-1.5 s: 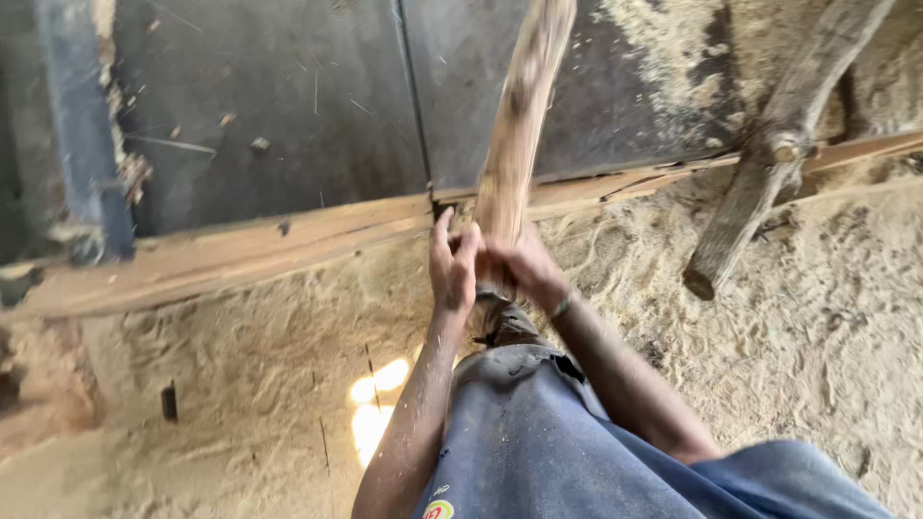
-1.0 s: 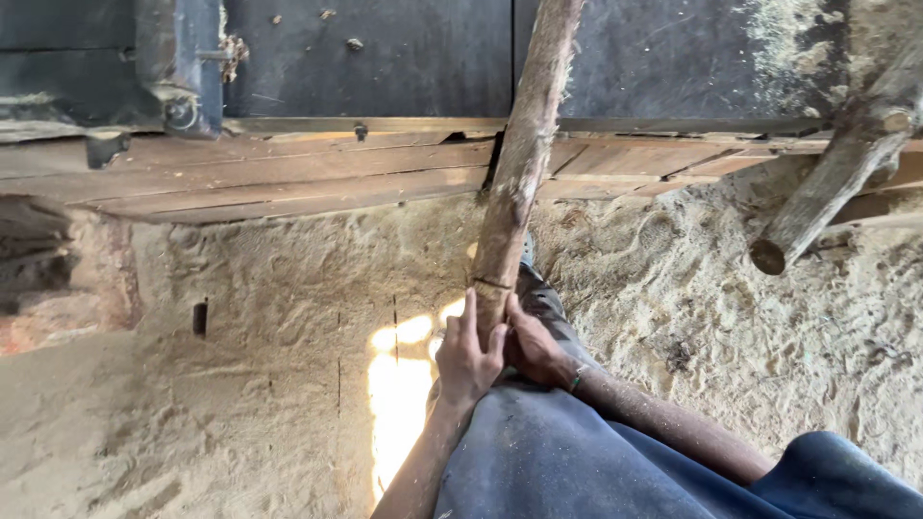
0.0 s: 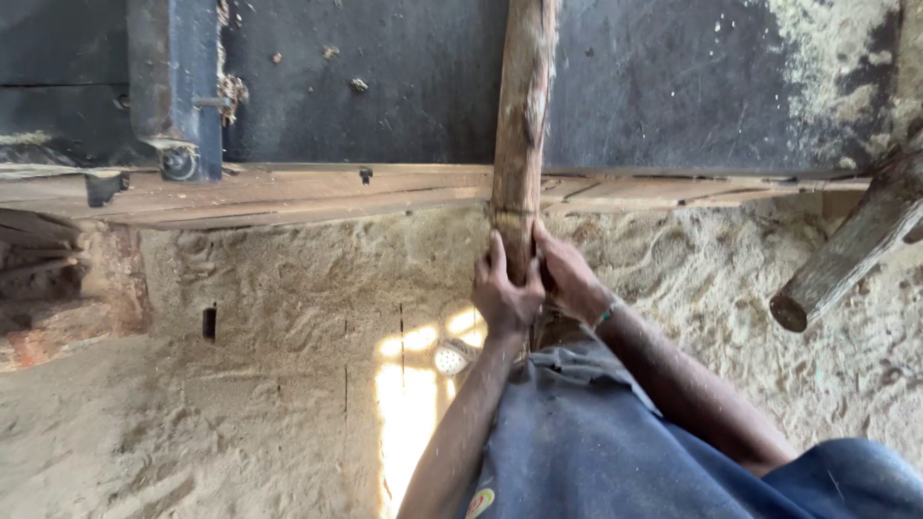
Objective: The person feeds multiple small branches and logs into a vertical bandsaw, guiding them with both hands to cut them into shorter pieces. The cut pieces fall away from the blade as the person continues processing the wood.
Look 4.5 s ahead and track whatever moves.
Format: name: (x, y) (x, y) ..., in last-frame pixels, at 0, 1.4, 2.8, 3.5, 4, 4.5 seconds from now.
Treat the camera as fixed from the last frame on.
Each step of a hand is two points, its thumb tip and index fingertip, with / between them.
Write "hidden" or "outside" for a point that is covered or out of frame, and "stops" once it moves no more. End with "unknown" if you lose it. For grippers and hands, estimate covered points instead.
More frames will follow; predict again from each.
straight reddish-brown branch: (522, 130) (500, 26) hidden hidden hidden hidden
long grey branch with side stubs: (880, 219) (880, 219) (884, 156) (868, 126) (879, 122) (733, 193)
left hand: (533, 259)/(491, 231) (478, 74)/(477, 63) (624, 260)/(605, 234) (676, 264)/(642, 241) (715, 277)/(695, 278) (491, 311)/(482, 269)
right hand: (539, 221)/(513, 235) (512, 144)/(517, 103) (767, 242)/(756, 247) (702, 226)/(684, 228) (894, 106)/(858, 133) (733, 206)/(698, 195)

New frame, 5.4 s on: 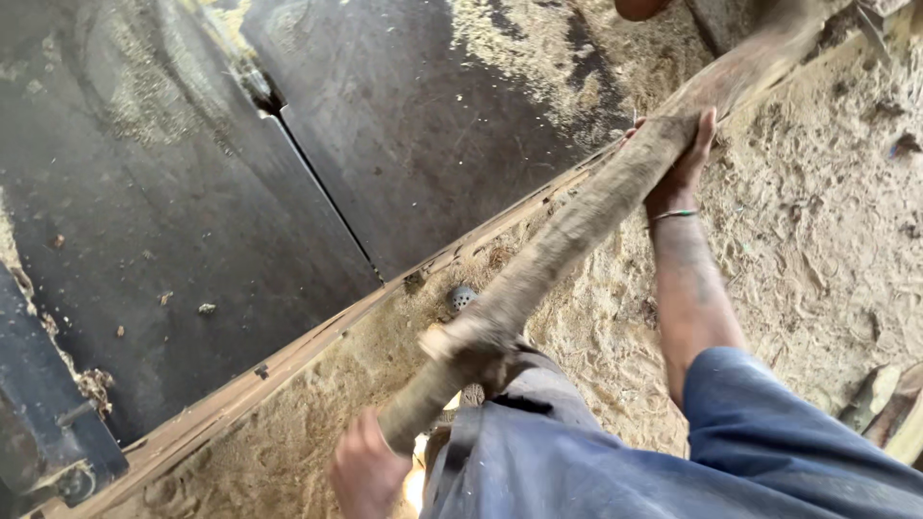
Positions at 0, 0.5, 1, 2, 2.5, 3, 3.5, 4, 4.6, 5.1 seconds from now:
long grey branch with side stubs: (541, 267) (511, 273) (516, 320) outside (364, 428) (364, 373) (353, 445) (335, 439) (135, 463) (111, 427)
left hand: (392, 449)/(378, 411) outside/(439, 500) outside outside outside outside/(385, 511) outside/(344, 495) (365, 497)/(323, 467) outside/(152, 514) (123, 466)/(133, 452)
right hand: (713, 112)/(656, 116) (527, 128)/(598, 95) (536, 198)/(525, 181) (364, 367)/(414, 308) (315, 273)/(363, 196) outside (403, 461)/(388, 453) (303, 303)/(363, 236) (149, 335)/(228, 253) (119, 277)/(199, 205)

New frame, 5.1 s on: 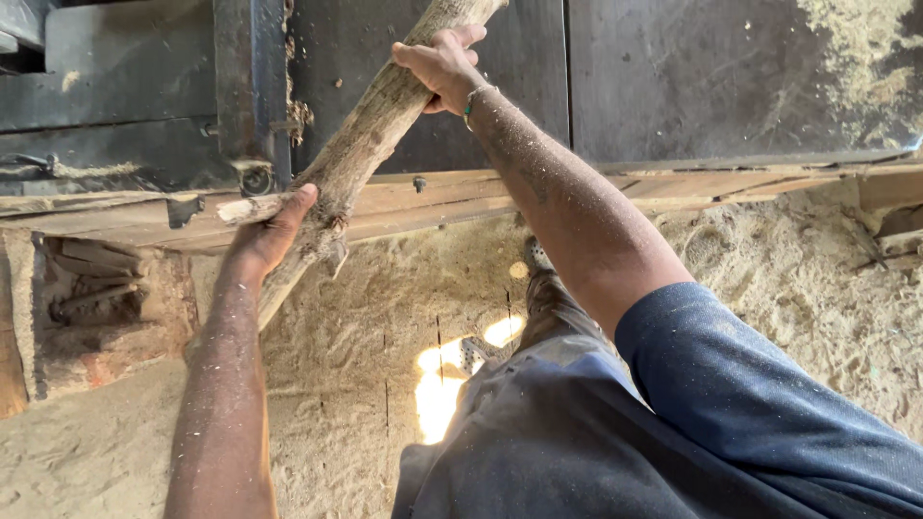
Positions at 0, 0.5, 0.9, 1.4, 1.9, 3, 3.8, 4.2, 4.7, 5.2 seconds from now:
long grey branch with side stubs: (361, 144) (408, 167) (455, 270) (509, 146) (510, 138) (583, 261) (573, 228) (575, 177) (577, 129) (569, 77)
left hand: (313, 193)/(303, 195) (349, 260)/(385, 248) (408, 323)/(452, 329) (487, 192)/(494, 209) (504, 167)/(453, 151) (572, 289)/(554, 277) (564, 261)/(523, 268) (559, 204)/(514, 218) (560, 231)/(511, 209) (576, 209)/(552, 198)
right hand: (397, 46)/(477, 30) (419, 53)/(481, 18) (491, 402)/(492, 370) (518, 286)/(529, 265) (532, 269)/(545, 246) (557, 418)/(585, 375) (548, 361)/(586, 325) (544, 306)/(584, 270) (557, 243)/(590, 218) (554, 185)/(592, 160)

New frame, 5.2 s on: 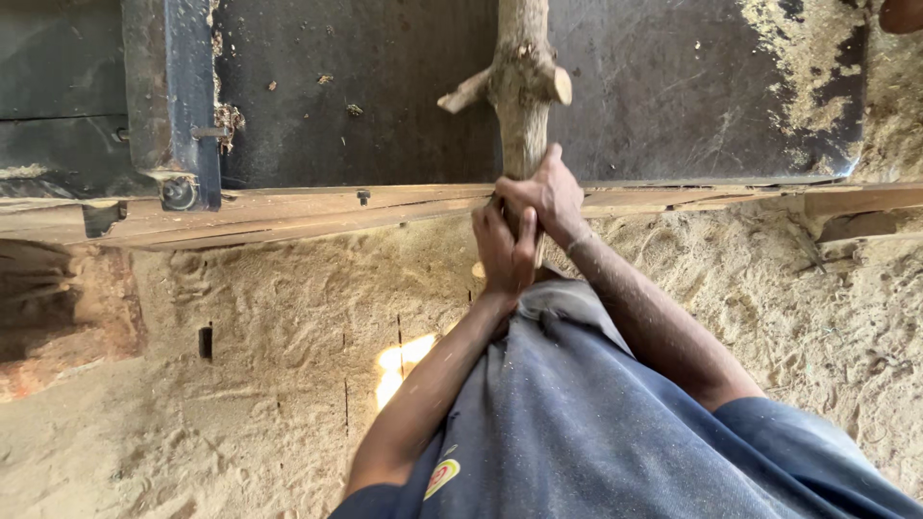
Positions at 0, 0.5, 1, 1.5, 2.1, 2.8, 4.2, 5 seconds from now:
long grey branch with side stubs: (524, 79) (519, 48) (498, 37) (485, 0) (609, 35) (758, 77) (509, 191) (506, 33)
left hand: (527, 210)/(505, 198) (501, 118)/(502, 115) (488, 92)/(484, 89) (499, 91)/(489, 76) (486, 133)/(489, 119) (500, 179)/(501, 169) (512, 326)/(494, 296) (493, 107)/(483, 104)
right hand: (508, 185)/(546, 162) (532, 163)/(546, 119) (509, 110)/(524, 78) (506, 65)/(519, 99) (610, 105)/(607, 104) (737, 141)/(816, 91) (514, 280)/(533, 237) (519, 178)/(526, 129)

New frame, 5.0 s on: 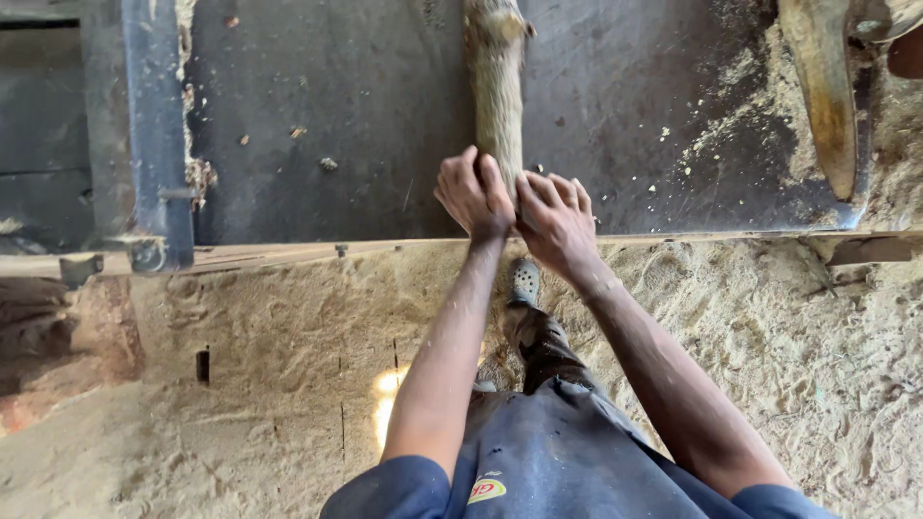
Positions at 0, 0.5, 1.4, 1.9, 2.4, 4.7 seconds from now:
long grey branch with side stubs: (498, 79) (496, 50) hidden hidden hidden hidden
split branch half with flat sawn face: (822, 87) (822, 87) (547, 234) (496, 315) (483, 290) hidden
left hand: (486, 154)/(476, 149) (460, 139)/(460, 149) (507, 353)/(523, 377) (475, 481)/(473, 470) (447, 431)/(469, 445) (444, 226)/(469, 250)
right hand: (516, 223)/(522, 175) (737, 127)/(779, 81) (532, 322)/(584, 278) (417, 421)/(430, 398) (433, 382)/(422, 370) (798, 37)/outside

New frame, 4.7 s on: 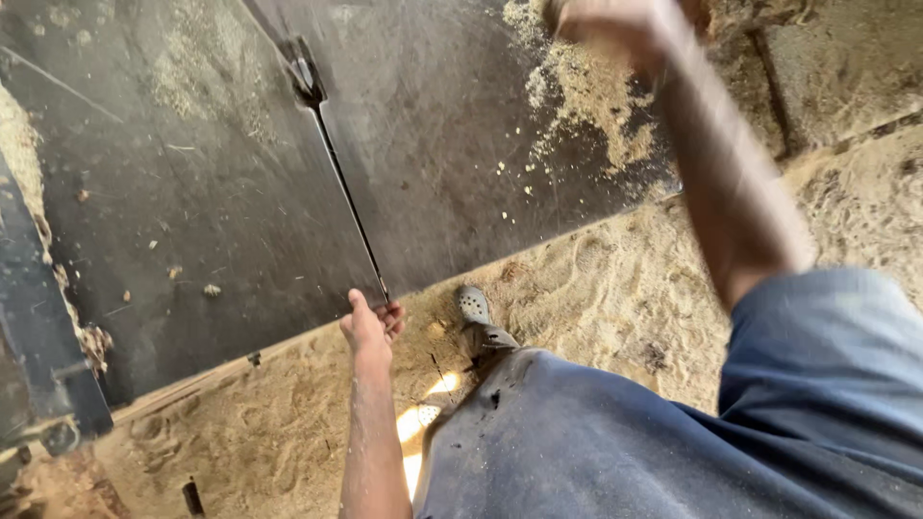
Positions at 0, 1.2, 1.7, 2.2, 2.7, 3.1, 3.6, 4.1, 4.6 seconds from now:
thick curved log with rough bark: hidden (382, 284) (368, 251) (359, 240) (358, 204) (345, 174) (343, 162) (334, 169) (339, 151)
left hand: (351, 291)/(384, 304) (420, 369)/(373, 350) (417, 344)/(370, 327) (399, 312)/(351, 299) (398, 268)/(351, 265) (383, 230)/(335, 231) (373, 190)/(326, 211) (413, 255)/(358, 234) (408, 210)/(351, 202)
right hand: (565, 38)/outside (483, 450)/(479, 354) (482, 414)/(469, 330) (454, 399)/(459, 329) (458, 355)/(459, 297) (454, 317)/(472, 249) (429, 279)/(444, 208) (418, 224)/(434, 217) (408, 180)/(430, 187)

